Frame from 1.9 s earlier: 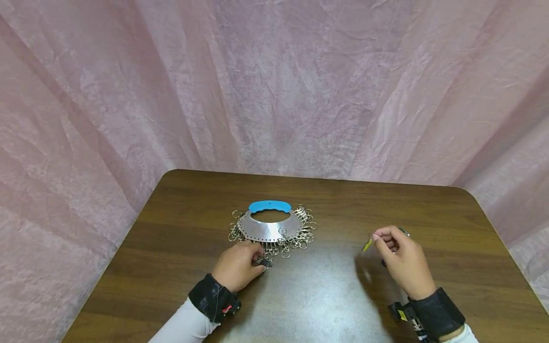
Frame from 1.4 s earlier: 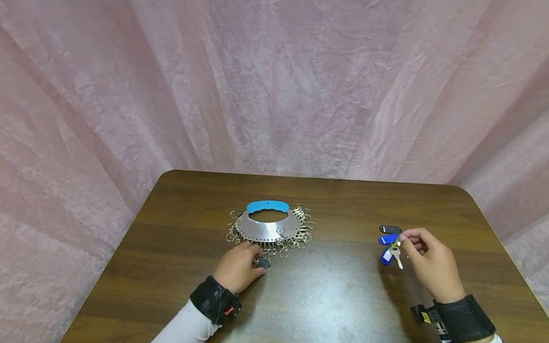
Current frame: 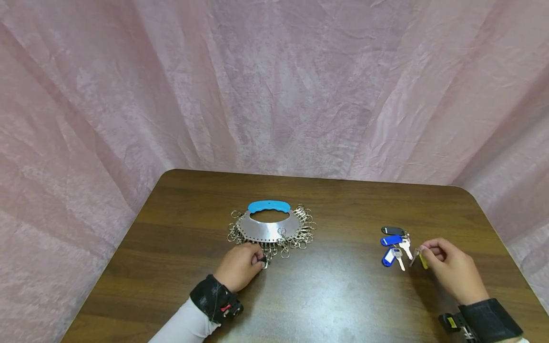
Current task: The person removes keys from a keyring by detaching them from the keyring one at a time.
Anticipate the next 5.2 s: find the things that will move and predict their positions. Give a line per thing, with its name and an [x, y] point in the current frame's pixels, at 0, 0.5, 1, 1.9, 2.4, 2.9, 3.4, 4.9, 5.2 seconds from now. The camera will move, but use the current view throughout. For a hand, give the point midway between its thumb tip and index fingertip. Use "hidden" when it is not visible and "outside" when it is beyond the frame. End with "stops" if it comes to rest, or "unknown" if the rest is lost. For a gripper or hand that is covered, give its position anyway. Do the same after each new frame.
key with yellow tag: [421, 259] [404, 257] [410, 258] stops
key with black tag: [263, 261] [264, 259] [264, 256] [268, 253] [270, 251] [272, 259] [280, 265] [287, 257] [289, 257]
left hand: [259, 261] [258, 257] [258, 254] [262, 252] [264, 252] [269, 260] [266, 255] [278, 241] [279, 239]
right hand: [417, 248] [402, 247] [362, 245] [275, 247] [268, 246] [267, 247] [272, 243] [279, 241] [282, 247]

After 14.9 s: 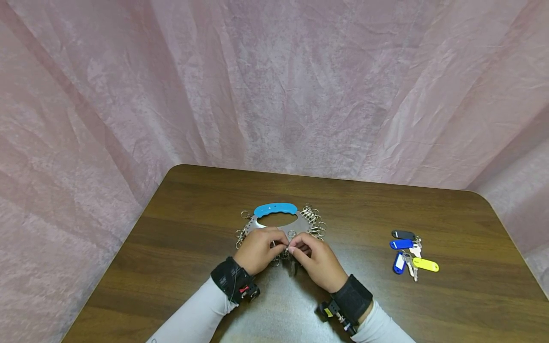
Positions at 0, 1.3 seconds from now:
key with black tag: [295, 264] [314, 259]
right hand: [287, 247] [309, 240]

